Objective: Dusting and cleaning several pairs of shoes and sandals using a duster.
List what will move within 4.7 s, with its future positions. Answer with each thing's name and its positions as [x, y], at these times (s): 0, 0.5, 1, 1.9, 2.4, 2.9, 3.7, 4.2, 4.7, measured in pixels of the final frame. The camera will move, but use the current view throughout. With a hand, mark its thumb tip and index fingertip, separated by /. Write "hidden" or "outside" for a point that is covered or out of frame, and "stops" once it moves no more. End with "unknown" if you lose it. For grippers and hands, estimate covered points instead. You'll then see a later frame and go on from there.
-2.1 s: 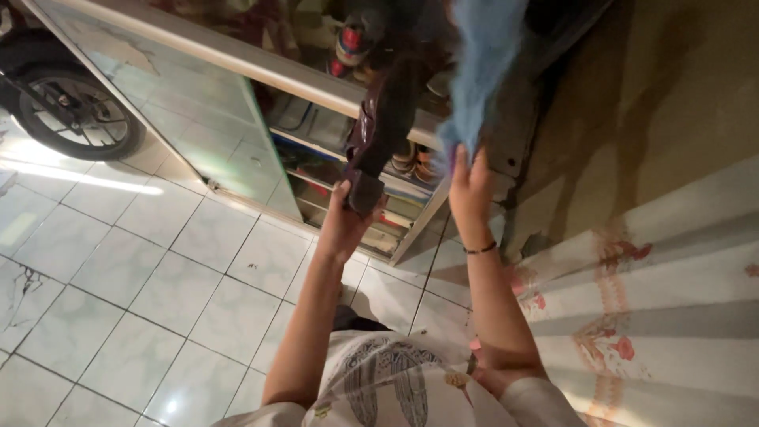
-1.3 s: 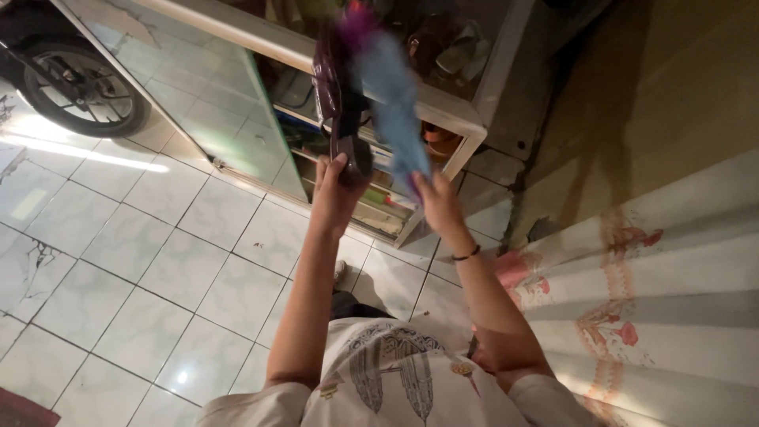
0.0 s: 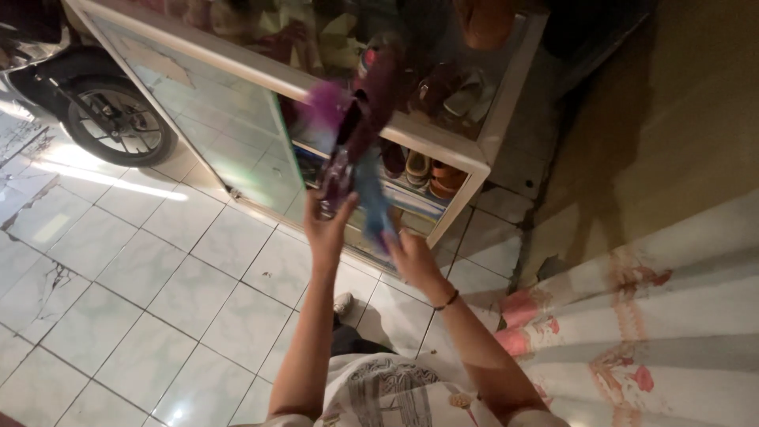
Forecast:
blue and purple feather duster: [359, 172] [470, 53] [455, 74] [455, 74] [455, 74] [455, 74] [458, 39] [552, 16] outside
glossy maroon heeled shoe: [359, 128] [316, 133] [311, 183] [376, 163] [389, 172] [397, 164] hidden hidden hidden
left hand: [355, 198]/[337, 198] [310, 187]/[285, 179] [299, 219]/[283, 222] [373, 185]/[369, 171] [382, 173]/[382, 162] [373, 190]/[370, 165] [383, 92]/[401, 70] [489, 42]/outside [472, 57]/outside
right hand: [389, 229]/[388, 238] [476, 118]/[493, 101] [412, 146]/[409, 149] [362, 186]/[372, 140] [383, 182]/[394, 155] [382, 178]/[385, 146] [470, 108]/[488, 85] [504, 48]/[535, 34] [499, 53]/[534, 27]

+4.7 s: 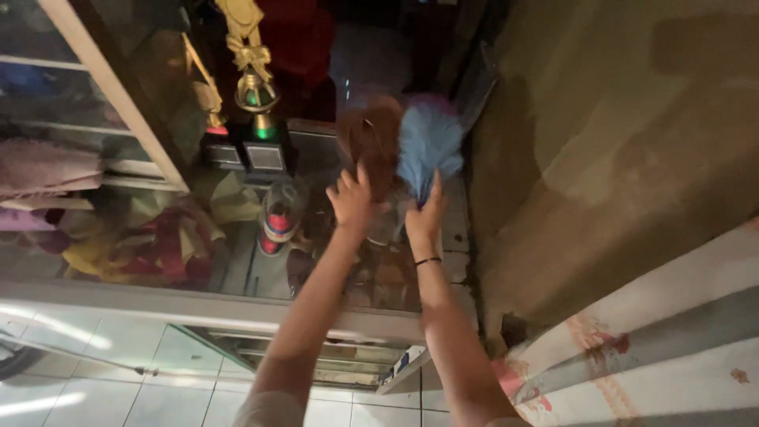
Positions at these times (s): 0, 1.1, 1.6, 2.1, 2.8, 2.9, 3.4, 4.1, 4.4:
blue and purple feather duster: [428, 145] [288, 238] [295, 248] [252, 287] [313, 232] [343, 211] [308, 217] [233, 228] [266, 210]
brown thong sandal: [370, 148] [240, 279] [235, 279] [247, 260] [234, 273] [240, 262] [233, 247] [201, 269] [204, 255]
left hand: [389, 207]/[355, 159] [264, 308]/[206, 285] [262, 307]/[203, 290] [261, 311]/[201, 291] [259, 309]/[212, 295] [261, 309]/[211, 292] [234, 302]/[209, 296] [182, 312]/[193, 308] [182, 310]/[197, 311]
right hand: [413, 199]/[438, 170] [329, 299]/[335, 275] [346, 297]/[331, 264] [318, 320]/[307, 297] [368, 269]/[351, 247] [375, 252]/[371, 232] [347, 265]/[351, 233] [300, 275]/[285, 264] [313, 245]/[301, 218]

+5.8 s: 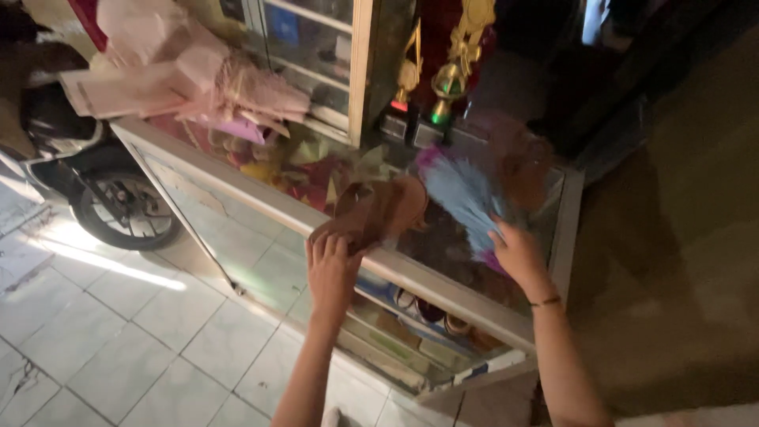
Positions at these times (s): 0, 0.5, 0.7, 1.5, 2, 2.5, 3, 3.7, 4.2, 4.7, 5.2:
blue and purple feather duster: [463, 202] [491, 201] [519, 195] [444, 215] [430, 177] [412, 167] [419, 226] [446, 205] [391, 229] [422, 196] [486, 179]
brown thong sandal: [372, 215] [374, 198] [398, 199] [363, 247] [361, 243] [336, 217] [331, 236] [342, 233] [330, 237] [346, 223] [360, 213]
left hand: [364, 254]/[349, 235] [376, 224]/[382, 203] [371, 213]/[379, 201] [362, 254]/[320, 228] [348, 266]/[322, 250] [331, 253]/[328, 224] [338, 265]/[346, 235] [346, 267]/[345, 233] [330, 266]/[321, 233] [343, 253]/[333, 237] [332, 226]/[324, 230]
right hand: [489, 233]/[491, 212] [519, 238]/[528, 223] [536, 240]/[540, 232] [476, 253]/[478, 245] [461, 213]/[445, 187] [452, 217]/[451, 190] [487, 238]/[459, 221] [500, 207]/[484, 195] [446, 219]/[422, 215] [483, 200]/[454, 190] [522, 222]/[530, 209]

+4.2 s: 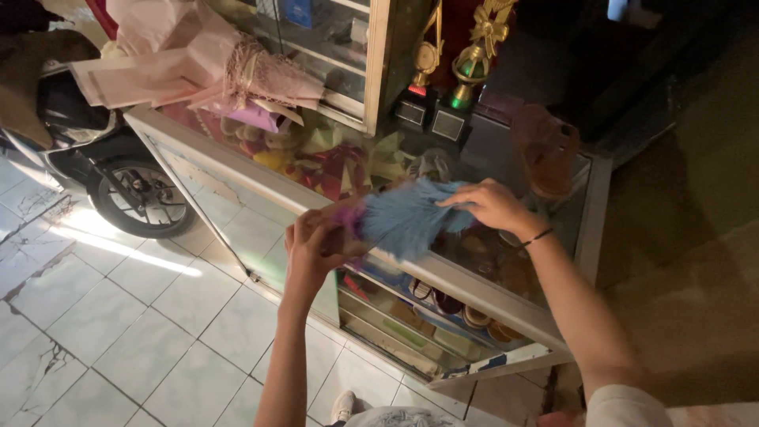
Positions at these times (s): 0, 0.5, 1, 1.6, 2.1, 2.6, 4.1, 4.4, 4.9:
blue and purple feather duster: [406, 218] [439, 183] [505, 166] [420, 181] [446, 164] [463, 158] [404, 176] [391, 163] [361, 172]
brown thong sandal: [344, 228] [361, 213] [376, 203] [339, 191] [347, 189] [371, 218] [329, 207] [316, 204] [338, 244]
left hand: [345, 258]/[335, 224] [358, 244]/[347, 227] [346, 216]/[338, 221] [307, 182]/[303, 188] [313, 183]/[310, 190] [316, 210]/[325, 197] [327, 239]/[324, 198] [306, 229]/[295, 208] [314, 263]/[328, 245]
right hand: [463, 208]/[439, 204] [502, 188]/[472, 178] [543, 212]/[551, 197] [476, 232]/[460, 200] [483, 213]/[469, 181] [492, 202]/[494, 175] [448, 217]/[430, 192] [433, 223]/[430, 202] [423, 220]/[403, 186]

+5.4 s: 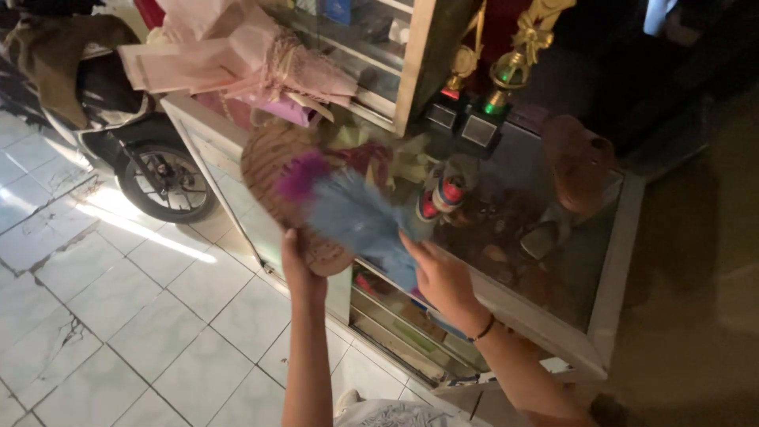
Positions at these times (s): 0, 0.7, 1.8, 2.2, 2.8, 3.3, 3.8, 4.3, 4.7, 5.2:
blue and purple feather duster: [356, 217] [507, 213] stops
brown thong sandal: [294, 199] [327, 302] [389, 268] [400, 251] [397, 247] [397, 246] [416, 244] [418, 249] [420, 240] [416, 240]
left hand: [295, 231]/[306, 217] [305, 339]/[298, 306] [358, 309]/[380, 287] [378, 309]/[391, 288] [394, 304]/[397, 293] [373, 305]/[386, 295] [375, 287]/[390, 281] [390, 299]/[397, 292] [394, 301]/[394, 295] [381, 293]/[397, 277]
right hand: [424, 263]/[401, 231] [437, 312]/[430, 302] [409, 275]/[413, 274] [405, 278]/[410, 280] [390, 277]/[394, 277] [394, 274]/[398, 273] [402, 275]/[413, 266] [415, 260]/[425, 250] [403, 266]/[418, 244] [433, 318]/[429, 292]

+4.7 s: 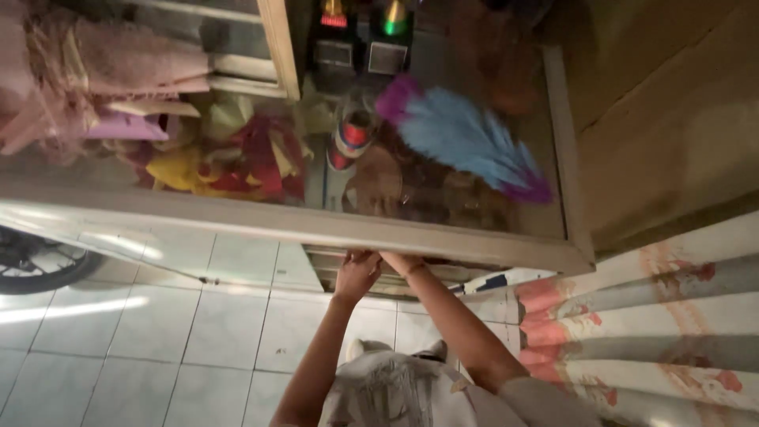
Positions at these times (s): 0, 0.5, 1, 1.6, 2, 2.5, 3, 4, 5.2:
blue and purple feather duster: [463, 139] [463, 139] [463, 139] [494, 75] [521, 36] [481, 62] [555, 42] [470, 63] [248, 232]
brown thong sandal: [498, 62] [498, 62] [498, 62] [498, 62] [498, 62] [465, 110] [487, 80] [315, 212] [188, 336]
left hand: [379, 269]/[377, 263] [363, 267]/[371, 245] [402, 310]/[411, 299] [509, 70]/[515, 54] [475, 97]/[473, 89] [465, 96]/[450, 77] [457, 82]/[453, 79] [379, 264]/[305, 266] [178, 382]/[211, 321]
right hand: [373, 234]/[379, 206] [425, 269]/[411, 247] [439, 314]/[416, 295] [528, 139]/[540, 122] [495, 92]/[519, 83] [497, 114]/[512, 103] [536, 88]/[523, 83] [486, 141]/[482, 121] [317, 272]/[324, 265]

